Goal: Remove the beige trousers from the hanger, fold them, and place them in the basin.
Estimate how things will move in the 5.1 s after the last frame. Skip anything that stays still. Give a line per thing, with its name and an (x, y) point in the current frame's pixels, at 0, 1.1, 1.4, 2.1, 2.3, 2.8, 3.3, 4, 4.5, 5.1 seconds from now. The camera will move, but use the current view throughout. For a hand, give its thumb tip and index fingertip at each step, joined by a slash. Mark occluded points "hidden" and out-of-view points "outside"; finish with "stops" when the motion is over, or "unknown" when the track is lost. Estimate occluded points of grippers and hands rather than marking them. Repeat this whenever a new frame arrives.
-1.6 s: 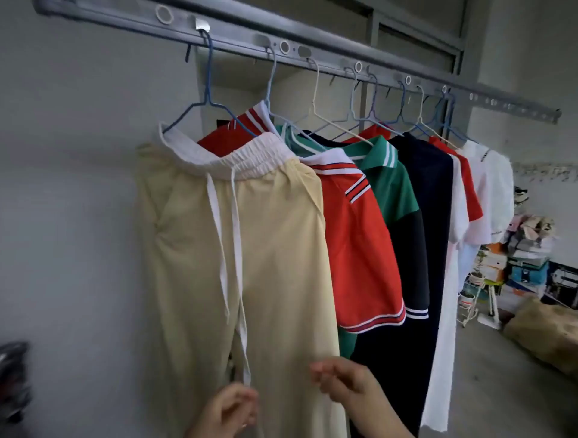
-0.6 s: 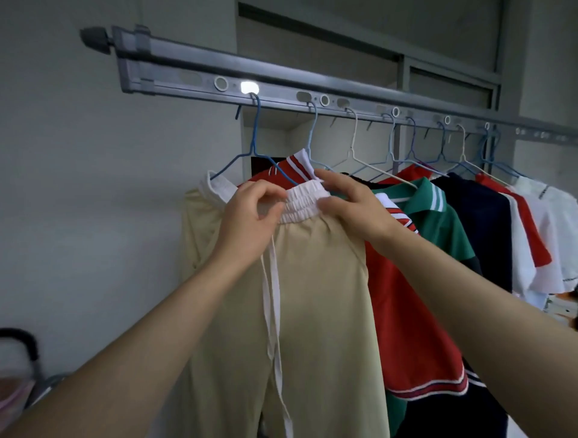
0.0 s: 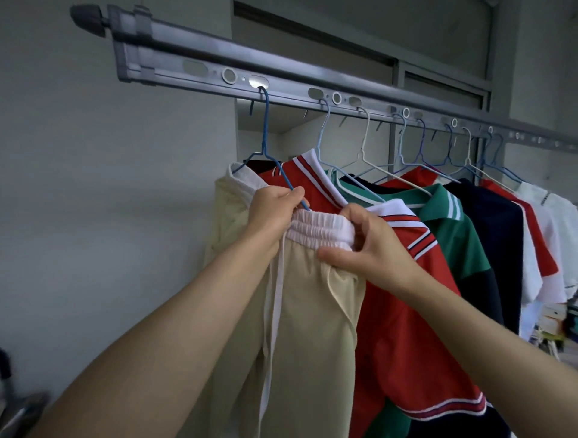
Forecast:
beige trousers: (289, 321) (331, 421) outside outside outside outside outside outside outside outside
blue wire hanger: (266, 156) (365, 161) (273, 199) hidden hidden hidden hidden hidden hidden hidden
left hand: (300, 189)/(310, 208) (334, 244)/(338, 253) (338, 383)/(332, 369) outside outside outside outside outside outside outside
right hand: (317, 252)/(338, 238) (364, 305)/(377, 311) (378, 313)/(392, 314) outside outside outside outside outside outside outside

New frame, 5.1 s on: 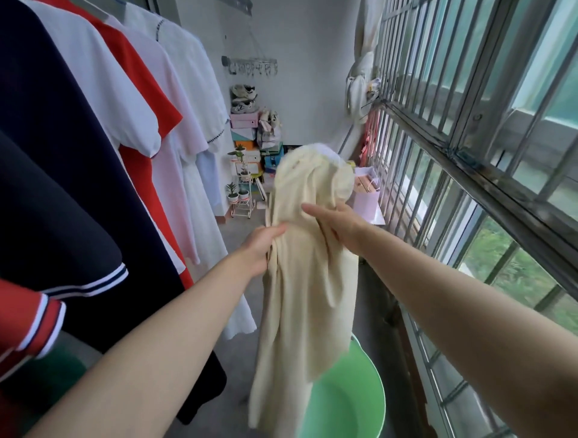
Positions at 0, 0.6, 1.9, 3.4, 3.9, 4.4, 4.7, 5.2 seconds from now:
beige trousers: (307, 275) (315, 255) (308, 282) (318, 320) (324, 306) (318, 303) (323, 310) (333, 332)
left hand: (287, 228)/(298, 230) (300, 209)/(310, 215) (315, 299)/(290, 268) (294, 256)/(304, 244) (294, 257)/(297, 245) (291, 265)/(297, 251) (299, 289)/(305, 274) (319, 257)/(322, 258)
right hand: (294, 200)/(311, 205) (302, 283)/(326, 235) (307, 229)/(311, 227) (328, 295)/(341, 268) (344, 287)/(351, 285) (350, 288)/(351, 292) (344, 255)/(336, 254) (338, 290)/(345, 264)

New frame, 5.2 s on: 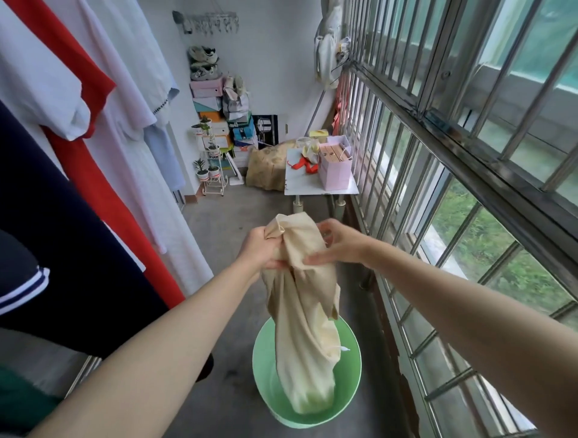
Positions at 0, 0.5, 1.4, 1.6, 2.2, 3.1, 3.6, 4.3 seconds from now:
beige trousers: (303, 307) (302, 316) (293, 297) (295, 296) (309, 301) (297, 295) (286, 302) (296, 291)
left hand: (285, 232)/(289, 232) (294, 234)/(303, 239) (264, 220)/(259, 226) (265, 219)/(259, 223) (309, 224)/(311, 205) (286, 228)/(289, 211) (270, 239)/(276, 226) (238, 232)/(251, 223)
right hand: (306, 265)/(313, 237) (297, 255)/(314, 220) (314, 234)/(319, 244) (314, 243)/(319, 254) (305, 233)/(299, 240) (337, 272)/(331, 269) (336, 256)/(327, 251) (339, 216)/(325, 208)

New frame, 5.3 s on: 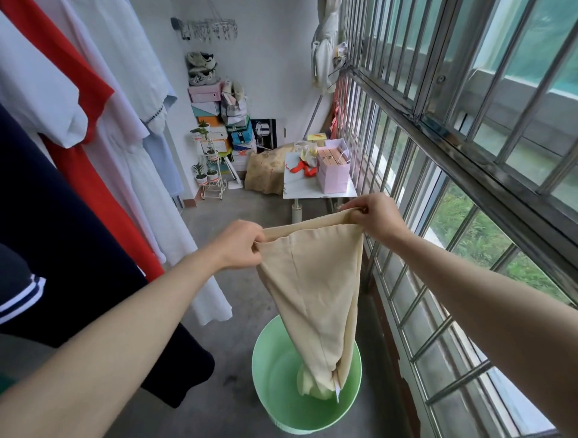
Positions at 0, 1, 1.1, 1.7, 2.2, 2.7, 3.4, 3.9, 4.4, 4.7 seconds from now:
beige trousers: (316, 294) (312, 303) (316, 305) (300, 303) (282, 328) (313, 316) (306, 306) (297, 315) (298, 321) (296, 322)
left hand: (255, 252)/(247, 253) (285, 266)/(285, 261) (298, 271)/(290, 266) (246, 237)/(251, 236) (248, 225)/(251, 229) (306, 241)/(295, 245) (296, 242)/(294, 237) (286, 249)/(281, 246) (284, 252)/(286, 252) (269, 262)/(275, 264)
right hand: (352, 212)/(340, 209) (344, 236)/(343, 235) (345, 235)/(342, 233) (353, 250)/(360, 247) (345, 236)/(341, 239) (311, 241)/(308, 211) (307, 243)/(306, 212) (296, 285)/(307, 256) (304, 268)/(297, 249) (330, 268)/(317, 272)

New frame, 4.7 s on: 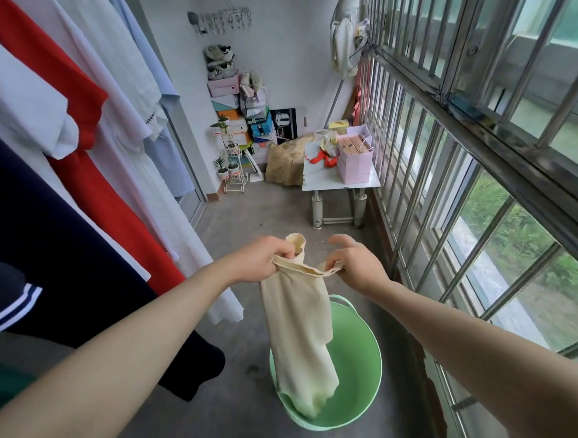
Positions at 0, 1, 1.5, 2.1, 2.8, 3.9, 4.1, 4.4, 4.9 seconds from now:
beige trousers: (301, 325) (304, 332) (313, 319) (325, 321) (290, 293) (306, 299) (299, 297) (300, 306) (315, 317)
left hand: (273, 263)/(277, 265) (269, 272)/(272, 276) (243, 279)/(246, 269) (276, 268)/(278, 262) (258, 220)/(254, 214) (271, 242)/(274, 234) (265, 246)/(261, 238) (259, 258)/(263, 244) (256, 277)/(260, 271)
right hand: (340, 268)/(326, 272) (338, 270)/(333, 270) (344, 259)/(336, 258) (363, 260)/(362, 262) (332, 267)/(326, 257) (347, 245)/(349, 237) (346, 243)/(350, 223) (349, 276)/(345, 259) (353, 260)/(357, 260)

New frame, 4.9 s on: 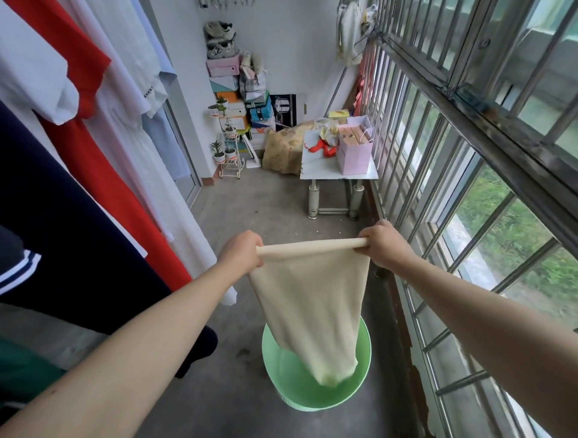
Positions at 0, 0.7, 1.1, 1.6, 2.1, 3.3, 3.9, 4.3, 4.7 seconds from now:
beige trousers: (314, 303) (312, 263) (302, 250) (322, 284) (306, 282) (311, 294) (303, 266) (298, 269) (310, 300)
left hand: (257, 261)/(261, 255) (271, 184)/(274, 185) (240, 150)/(245, 158) (283, 245)/(287, 231) (270, 237)/(258, 203) (282, 248)/(273, 241) (275, 203)/(278, 199) (239, 202)/(245, 202) (260, 255)/(267, 253)
right hand: (354, 248)/(357, 248) (345, 248)/(341, 238) (340, 204)/(333, 213) (350, 221)/(348, 224) (343, 245)/(333, 234) (365, 248)/(365, 242) (344, 268)/(338, 251) (339, 240)/(328, 239) (343, 233)/(346, 240)

